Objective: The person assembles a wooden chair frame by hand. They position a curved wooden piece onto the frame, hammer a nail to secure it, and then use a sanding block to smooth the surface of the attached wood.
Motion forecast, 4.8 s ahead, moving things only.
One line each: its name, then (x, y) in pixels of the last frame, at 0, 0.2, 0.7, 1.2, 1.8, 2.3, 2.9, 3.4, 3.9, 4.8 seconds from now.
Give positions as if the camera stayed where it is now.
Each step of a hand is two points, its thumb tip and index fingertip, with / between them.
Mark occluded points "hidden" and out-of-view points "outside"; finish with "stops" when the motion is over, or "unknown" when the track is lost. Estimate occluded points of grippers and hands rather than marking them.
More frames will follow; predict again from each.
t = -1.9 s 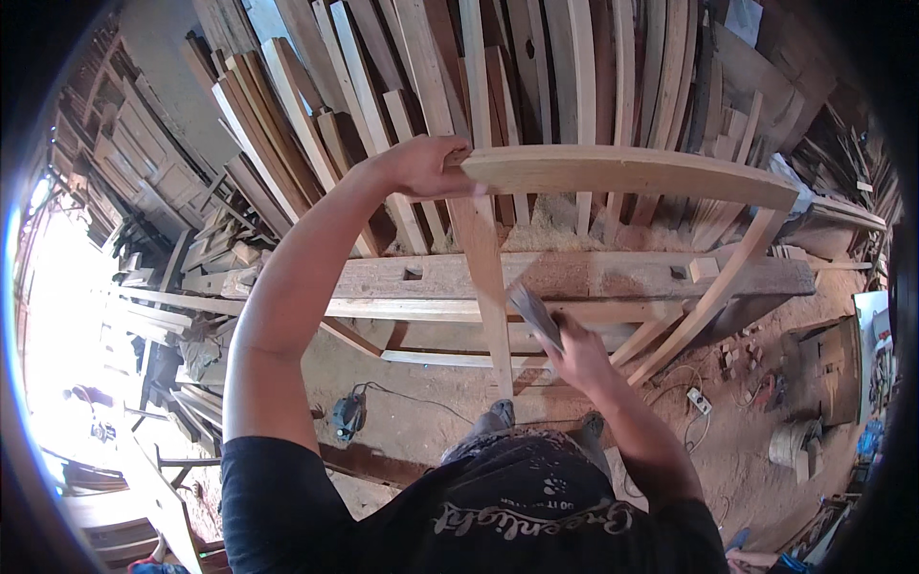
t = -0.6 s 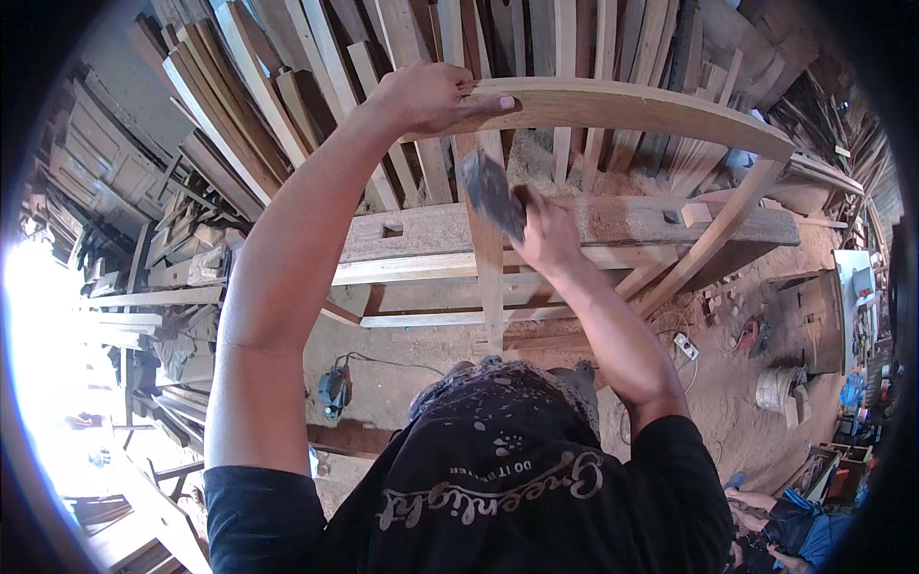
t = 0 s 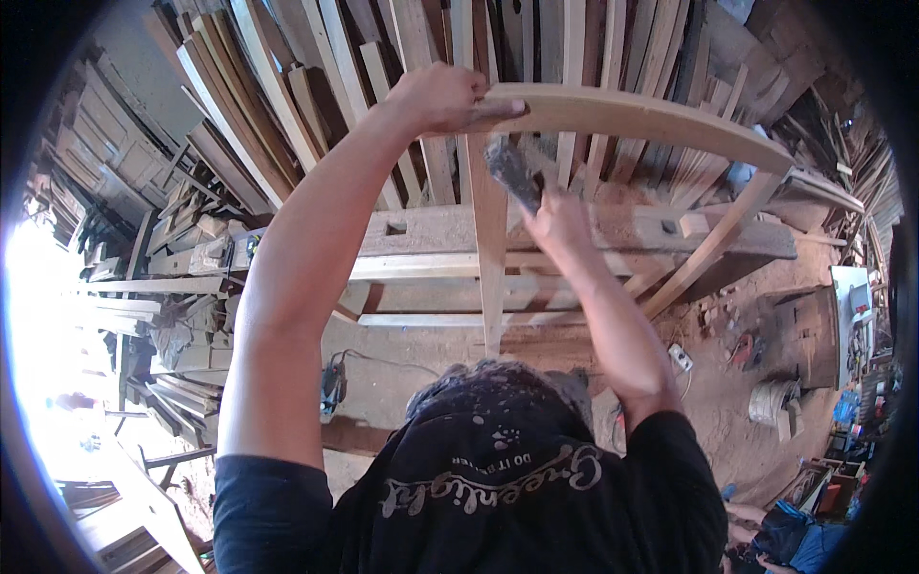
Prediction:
wooden frame: (615, 115) (620, 118) (627, 120) (634, 120) (625, 116) (608, 117) (571, 116) (579, 123) (584, 123) (607, 121)
hatchet with wooden handle: (515, 175) (498, 206) (493, 189) (502, 200) (518, 189) (544, 17) (478, 20) (471, 49) (514, 41) (738, 303)
left hand: (524, 116)/(463, 114) (525, 117)/(466, 110) (525, 120)/(470, 102) (515, 133)/(474, 106) (474, 142)/(477, 88) (491, 152)/(463, 131) (494, 137)/(481, 114) (495, 135)/(479, 113) (494, 143)/(481, 119) (407, 154)/(393, 159)
right hand: (530, 208)/(539, 193) (516, 215)/(524, 200) (502, 212)/(517, 196) (515, 208)/(529, 188) (521, 213)/(541, 198) (566, 62)/(583, 67) (503, 57)/(532, 48) (503, 79)/(543, 70) (534, 80)/(561, 95) (718, 308)/(719, 314)

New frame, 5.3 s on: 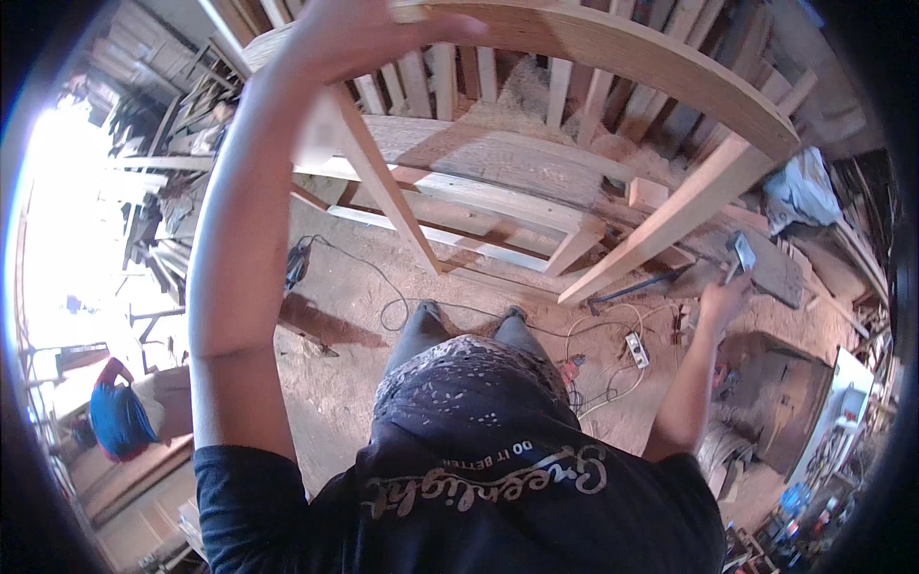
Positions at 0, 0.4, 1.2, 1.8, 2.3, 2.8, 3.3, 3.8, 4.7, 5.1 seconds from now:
wooden frame: (531, 29) (548, 34) (424, 113) (395, 56) (228, 105) (234, 174) (248, 222) (263, 234) (387, 285) (445, 285)
left hand: (459, 30)/outside (548, 71)/outside (458, 150)/(461, 83) (355, 244)/(268, 188) (292, 231)/(274, 184) (216, 204)/(221, 191) (149, 195)/(170, 178) (154, 210)/(180, 184) (328, 237)/(347, 232) (354, 248)/(380, 252)
right hand: (729, 270)/(749, 268) (615, 290)/(634, 286) (601, 305)/(612, 292) (539, 300)/(561, 280) (441, 293)/(470, 266) (432, 290)/(453, 268) (430, 285)/(475, 267) (637, 339)/(622, 297) (748, 476)/(746, 395) (666, 434)/(656, 320)

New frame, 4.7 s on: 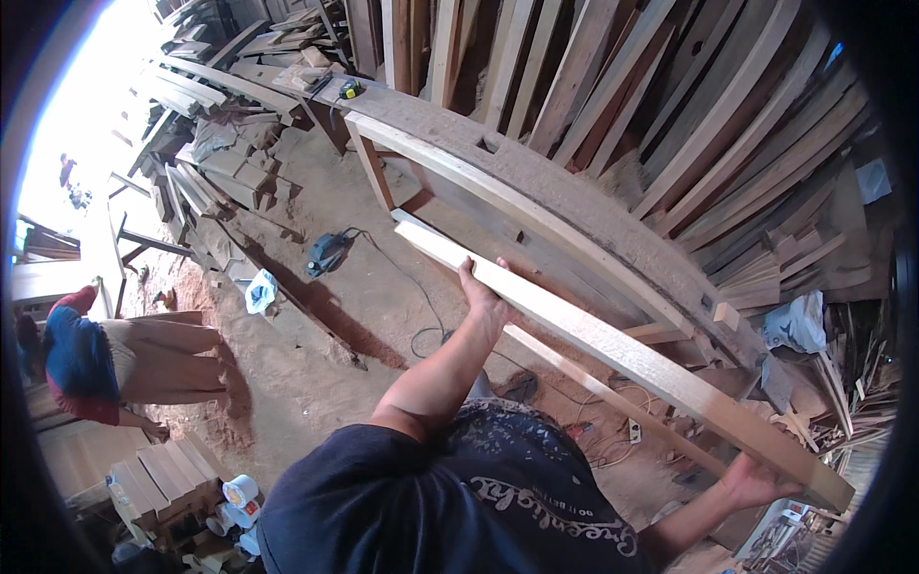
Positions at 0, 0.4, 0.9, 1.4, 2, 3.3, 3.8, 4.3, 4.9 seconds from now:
wooden frame: (589, 344) (617, 355) (784, 305) (677, 220) (648, 185) (688, 148) (709, 148) (712, 156) (713, 158)
left hand: (468, 259)/(493, 263) (462, 274)/(481, 286) (699, 276)/(658, 120) (363, 47)/(361, 49) (359, 80)/(381, 84) (720, 151)/(727, 90) (753, 240)/(764, 180) (755, 240)/(762, 185) (759, 251)/(762, 189)
right hand: (798, 482)/(802, 442) (782, 456)/(783, 403) (668, 357)/(718, 338) (748, 368)/(746, 339) (764, 351)/(759, 322) (764, 270)/(762, 257) (759, 243)/(752, 225) (764, 248)/(756, 233) (760, 248)/(751, 243)

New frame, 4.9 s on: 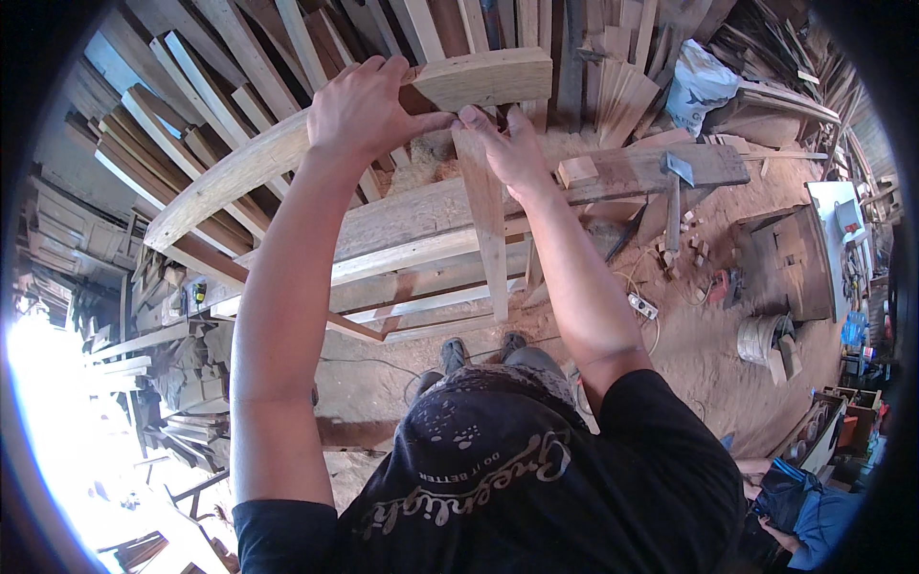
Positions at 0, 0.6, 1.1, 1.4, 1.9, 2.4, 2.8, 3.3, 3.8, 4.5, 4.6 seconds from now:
wooden frame: (316, 136) (334, 148) (329, 145) (339, 142) (338, 135) (307, 121) (309, 123) (317, 130) (322, 135) (334, 138) (333, 139)
left hand: (454, 125)/(400, 75) (459, 124)/(396, 66) (393, 142)/(358, 86) (197, 186)/(174, 184) (528, 159)/(545, 98) (451, 116)/(445, 54) (455, 118)/(445, 53) (451, 115)/(444, 53) (460, 117)/(441, 66) (447, 124)/(439, 65) (447, 124)/(439, 65)
right hand: (465, 116)/(475, 111) (553, 90)/(556, 28) (496, 110)/(486, 50) (490, 109)/(483, 51) (547, 106)/(504, 57) (480, 134)/(499, 105) (472, 141)/(482, 111) (473, 142)/(487, 111) (473, 145)/(484, 114) (486, 116)/(486, 129) (486, 116)/(485, 128)

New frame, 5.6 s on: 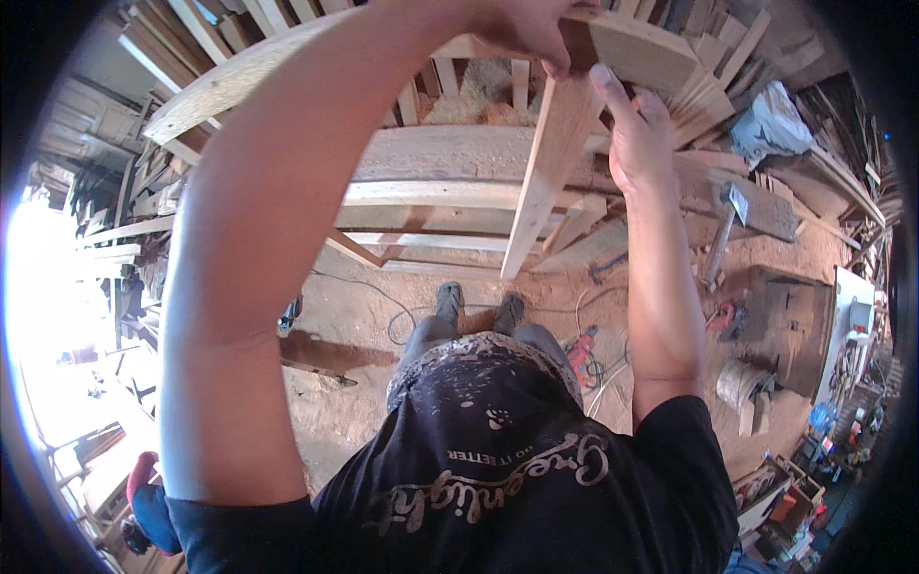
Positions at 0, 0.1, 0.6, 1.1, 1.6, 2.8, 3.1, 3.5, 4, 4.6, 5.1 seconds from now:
wooden frame: (416, 43) (364, 30) (366, 33) (373, 34) (212, 117) (108, 221) stops
left hand: (559, 65)/(578, 11) (557, 74)/(583, 12) (549, 71)/(572, 10) (542, 72)/(568, 2) (494, 266)/(485, 209) (363, 374)/(366, 375) (366, 367)/(366, 371) (303, 359)/(313, 372) (311, 357)/(335, 371) (286, 346)/(316, 345) (280, 352)/(308, 352)
right hand: (598, 75)/(593, 66) (599, 70)/(597, 62) (548, 288)/(549, 283) (584, 359)/(583, 356) (536, 352)/(534, 341) (433, 317)/(447, 316) (418, 324)/(433, 324) (382, 333)/(395, 331) (368, 348)/(376, 341) (312, 374)/(328, 365) (310, 380)/(325, 371)

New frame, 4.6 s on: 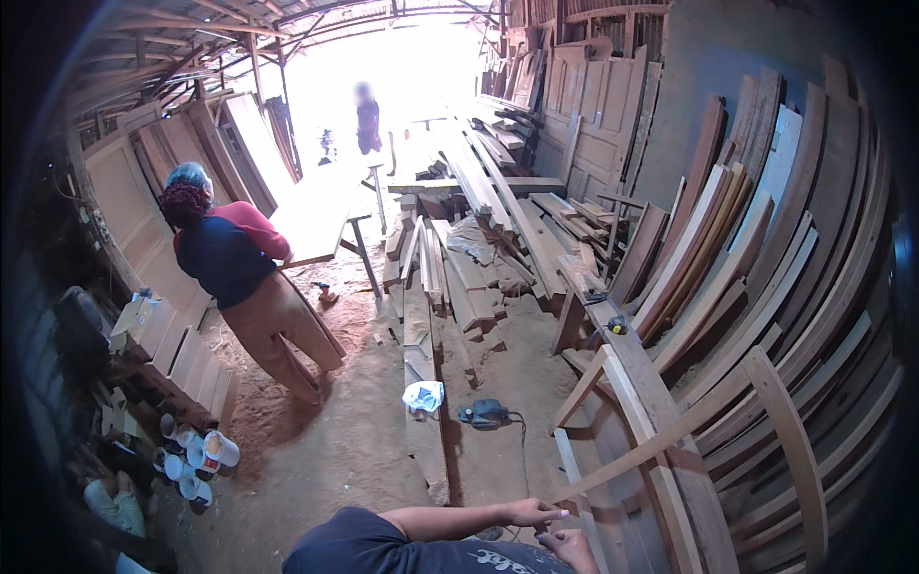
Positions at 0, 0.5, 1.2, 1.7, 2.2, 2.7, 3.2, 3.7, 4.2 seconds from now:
left hand: (567, 513)/(551, 523) (565, 511)/(547, 521) (566, 505)/(555, 523) (572, 502)/(582, 514) (585, 519)/(594, 515) (583, 508)/(588, 508) (581, 502)/(586, 507) (580, 495)/(596, 504) (587, 490)/(608, 502)
right hand: (538, 537)/(542, 544) (534, 539)/(537, 543) (556, 535)/(549, 538) (586, 517)/(585, 517) (584, 513)/(589, 515) (590, 510)/(589, 516) (584, 521)/(584, 518) (598, 516)/(598, 513) (610, 512)/(610, 511)

